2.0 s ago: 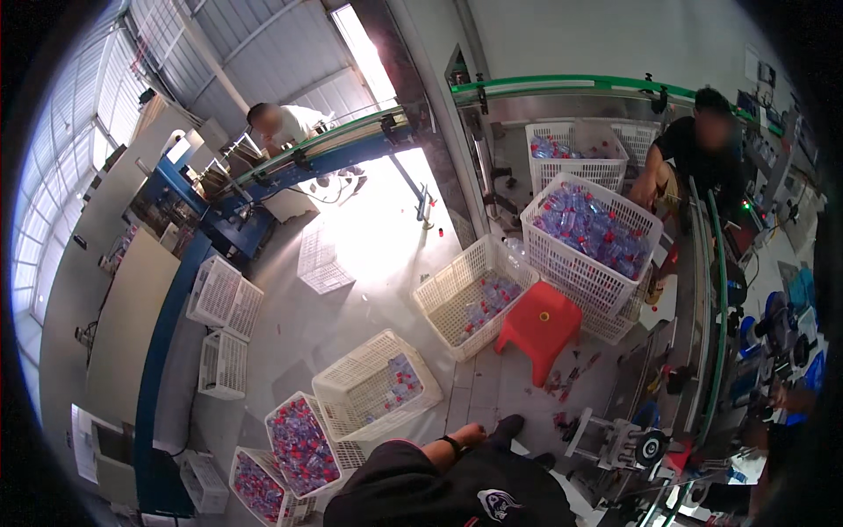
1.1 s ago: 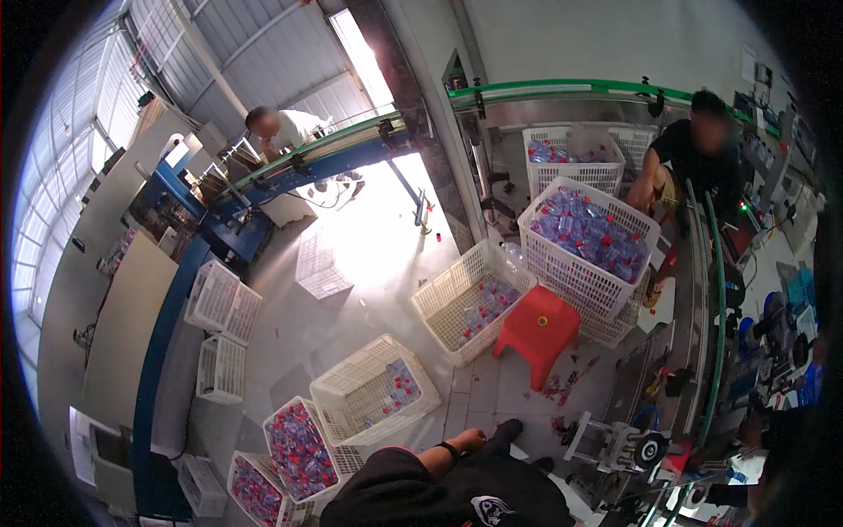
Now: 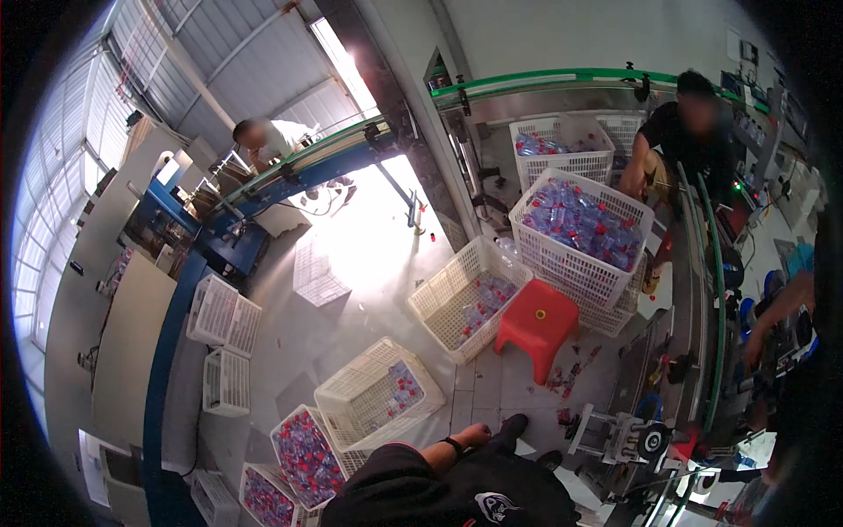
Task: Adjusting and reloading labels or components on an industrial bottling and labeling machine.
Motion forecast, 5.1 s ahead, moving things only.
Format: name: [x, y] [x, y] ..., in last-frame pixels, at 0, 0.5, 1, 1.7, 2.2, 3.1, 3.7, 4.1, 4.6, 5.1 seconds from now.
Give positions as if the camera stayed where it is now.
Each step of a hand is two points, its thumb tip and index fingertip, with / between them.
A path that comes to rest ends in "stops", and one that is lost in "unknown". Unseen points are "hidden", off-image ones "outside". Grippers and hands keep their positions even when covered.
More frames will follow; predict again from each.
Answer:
left hand: [489, 438]/[490, 439] [489, 441]/[490, 441] [477, 432]/[478, 432] [488, 428]/[489, 427] [488, 430]/[486, 430] [490, 440]/[487, 439] [492, 434]/[487, 434] [481, 432]/[479, 433] [482, 423]/[475, 424] [487, 422]/[485, 421]

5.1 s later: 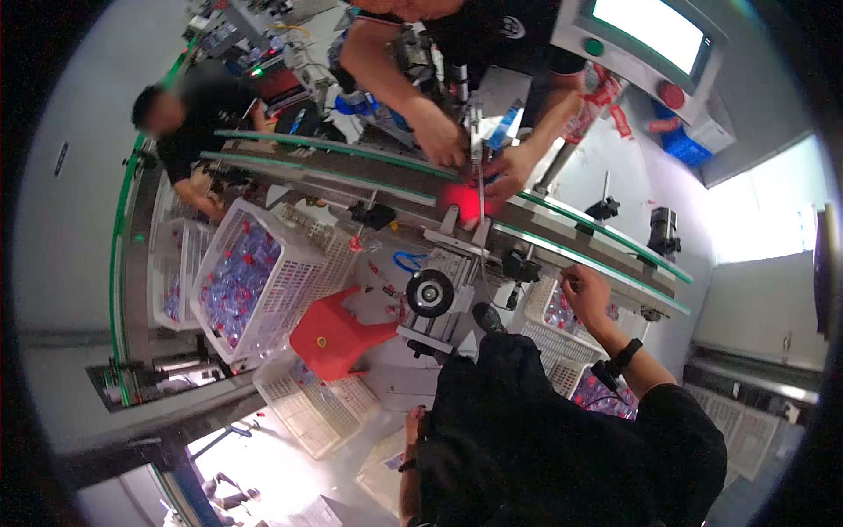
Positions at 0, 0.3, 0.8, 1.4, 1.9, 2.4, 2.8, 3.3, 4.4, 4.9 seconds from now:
left hand: [423, 406]/[424, 405] [421, 408]/[423, 406] [416, 396]/[413, 391] [416, 387]/[418, 381] [419, 393]/[420, 387] [412, 393]/[413, 388] [412, 392]/[415, 388] [421, 393]/[421, 390] [492, 456]/[493, 451] [539, 452]/[539, 448]
right hand: [569, 282]/[572, 275] [570, 281]/[573, 277] [567, 279]/[569, 275] [567, 280]/[569, 274] [565, 280]/[567, 275] [566, 279]/[568, 274] [566, 278]/[567, 273] [564, 279]/[568, 272] [492, 374]/[486, 368] [480, 416]/[474, 411]

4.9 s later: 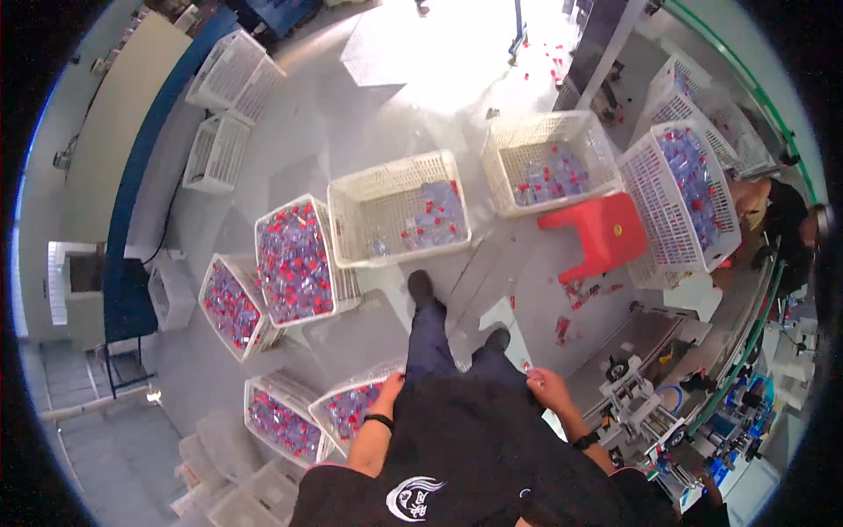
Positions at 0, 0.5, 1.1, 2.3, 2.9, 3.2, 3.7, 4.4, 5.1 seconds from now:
left hand: [411, 374]/[411, 372] [375, 322]/[379, 322] [368, 302]/[370, 307] [314, 194]/[319, 197] [266, 160]/[270, 162] [280, 174]/[283, 176] [272, 149]/[275, 152] [280, 104]/[284, 106] [273, 116]/[275, 120]
right hand: [534, 384]/[535, 374] [468, 314]/[472, 306] [434, 250]/[439, 243] [395, 150]/[401, 151] [336, 125]/[342, 129] [315, 115]/[323, 119] [311, 100]/[334, 115] [315, 85]/[334, 99] [314, 88]/[334, 102]

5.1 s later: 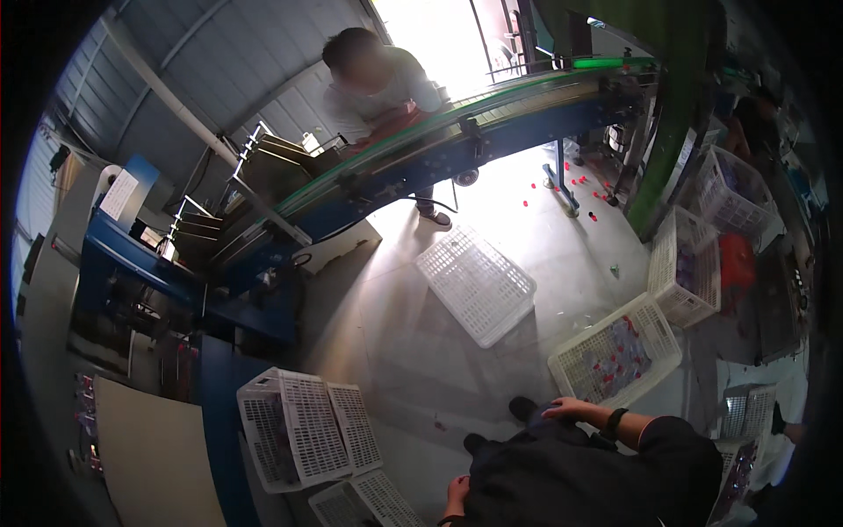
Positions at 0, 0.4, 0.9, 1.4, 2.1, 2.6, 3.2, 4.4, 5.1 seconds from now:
left hand: [467, 476]/[468, 477] [466, 472]/[467, 471] [470, 468]/[471, 467] [458, 461]/[460, 460] [466, 427]/[469, 428] [520, 444]/[516, 442] [584, 415]/[578, 414] [692, 368]/[687, 369] [732, 363]/[727, 362]
right hand: [543, 415]/[553, 406] [545, 412]/[554, 403] [548, 413]/[557, 405] [559, 445]/[572, 436] [576, 496]/[568, 507] outside [590, 513]/[577, 509] [684, 470]/[681, 467] [718, 461]/[713, 460]

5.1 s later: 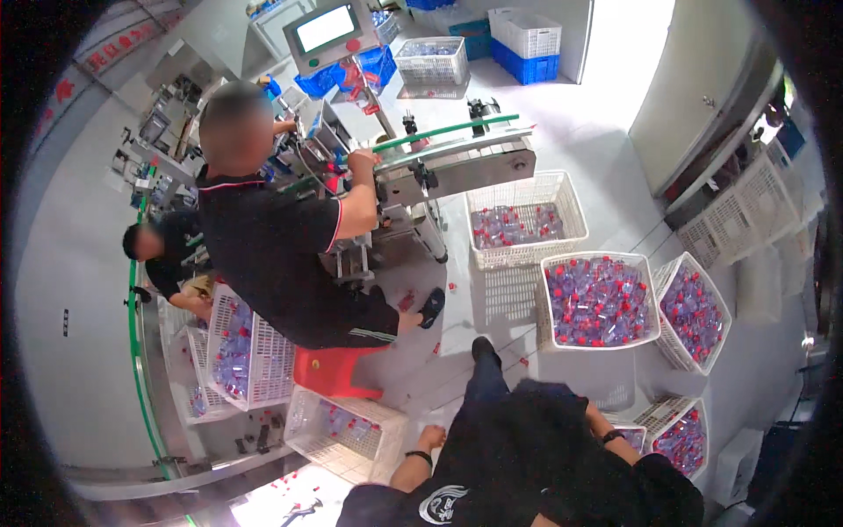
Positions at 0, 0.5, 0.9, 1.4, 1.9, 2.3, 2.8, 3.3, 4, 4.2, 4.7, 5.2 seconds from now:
left hand: [445, 425]/[444, 432] [441, 364]/[445, 365] [476, 420]/[471, 423] [472, 379]/[473, 378] [476, 376]/[479, 376] [475, 375]/[477, 374] [480, 369]/[481, 368] stops
right hand: [571, 396]/[567, 396] [565, 332]/[561, 337] [568, 310]/[567, 312] [567, 295]/[564, 296] [556, 284]/[559, 290] [557, 281]/[558, 288] [562, 283]/[563, 290] [562, 281]/[565, 288] [565, 280]/[566, 289] [563, 277]/[564, 288] [566, 281]/[568, 288] [566, 292]/[565, 292]

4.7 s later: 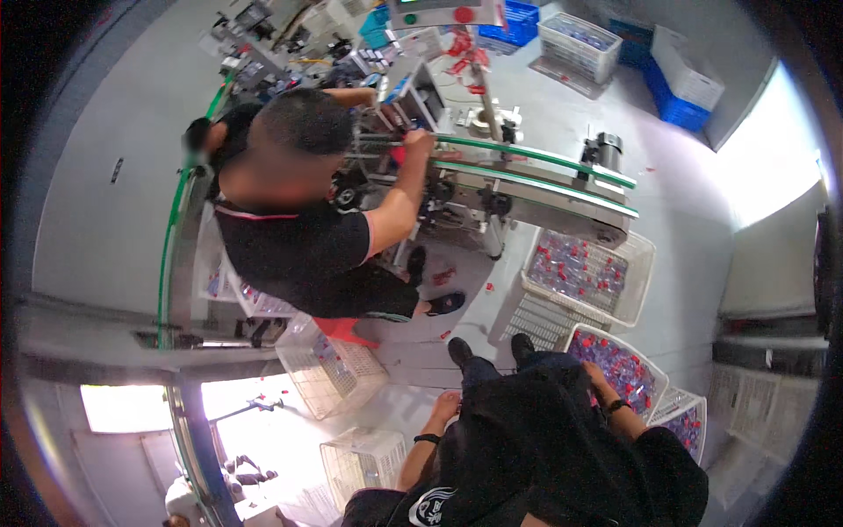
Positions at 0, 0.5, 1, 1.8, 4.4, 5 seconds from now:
left hand: [456, 399]/[458, 395] [458, 394]/[460, 396] [452, 395]/[453, 395] [401, 433]/[403, 435] unknown
right hand: [576, 364]/[575, 368] [574, 367]/[573, 365] [581, 359]/[584, 352] [516, 383]/[518, 382] unknown

